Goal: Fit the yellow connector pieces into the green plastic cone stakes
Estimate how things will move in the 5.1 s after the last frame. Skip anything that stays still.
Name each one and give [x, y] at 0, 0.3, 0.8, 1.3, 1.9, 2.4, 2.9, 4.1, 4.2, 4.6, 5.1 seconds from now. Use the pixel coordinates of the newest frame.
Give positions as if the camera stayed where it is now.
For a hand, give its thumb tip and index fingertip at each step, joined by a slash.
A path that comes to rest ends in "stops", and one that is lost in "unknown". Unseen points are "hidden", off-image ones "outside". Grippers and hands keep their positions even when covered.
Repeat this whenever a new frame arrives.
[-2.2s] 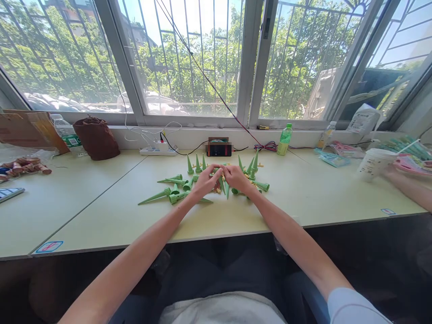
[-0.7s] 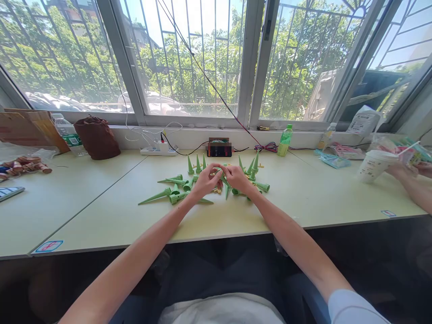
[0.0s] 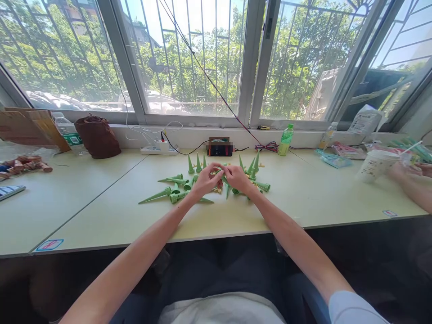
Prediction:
left hand: [226, 172]/[224, 169] [226, 172]/[225, 170] [225, 170]/[224, 171] [226, 170]/[223, 171] [226, 171]/[224, 173] [227, 171]/[224, 173] [228, 173]/[225, 173] [224, 169]/[224, 170] [224, 169]/[224, 170] [225, 170]/[224, 169] [218, 162]/[221, 170]

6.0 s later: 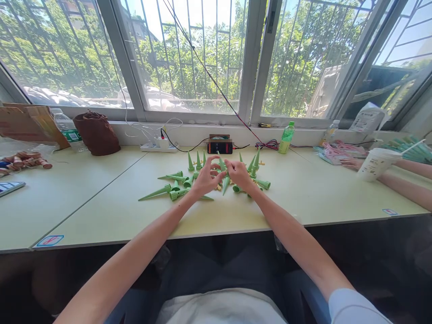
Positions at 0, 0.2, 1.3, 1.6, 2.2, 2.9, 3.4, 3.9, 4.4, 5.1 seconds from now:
left hand: [227, 173]/[221, 159] [228, 174]/[220, 157] [222, 161]/[220, 169] [225, 167]/[221, 165] [228, 174]/[222, 162] [226, 172]/[221, 163] [222, 163]/[220, 166] [219, 159]/[223, 172] [224, 166]/[224, 165] [229, 174]/[218, 153]

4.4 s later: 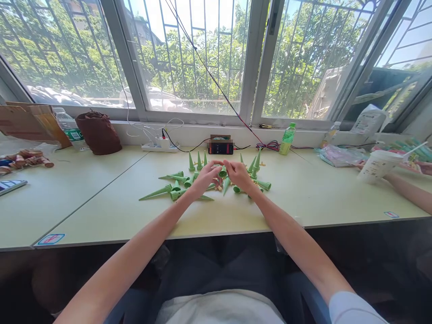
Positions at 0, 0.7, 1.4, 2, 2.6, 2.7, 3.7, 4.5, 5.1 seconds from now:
green plastic cone stake: [223, 172] [222, 163] [220, 166] [222, 167] [223, 167] [223, 167] [220, 176] stops
left hand: [225, 166]/[224, 166] [229, 174]/[219, 153] [219, 160]/[219, 171] [222, 162]/[220, 169] [228, 173]/[223, 164] [229, 174]/[222, 164] [218, 160]/[219, 169] [220, 164]/[218, 170] [222, 161]/[218, 172]

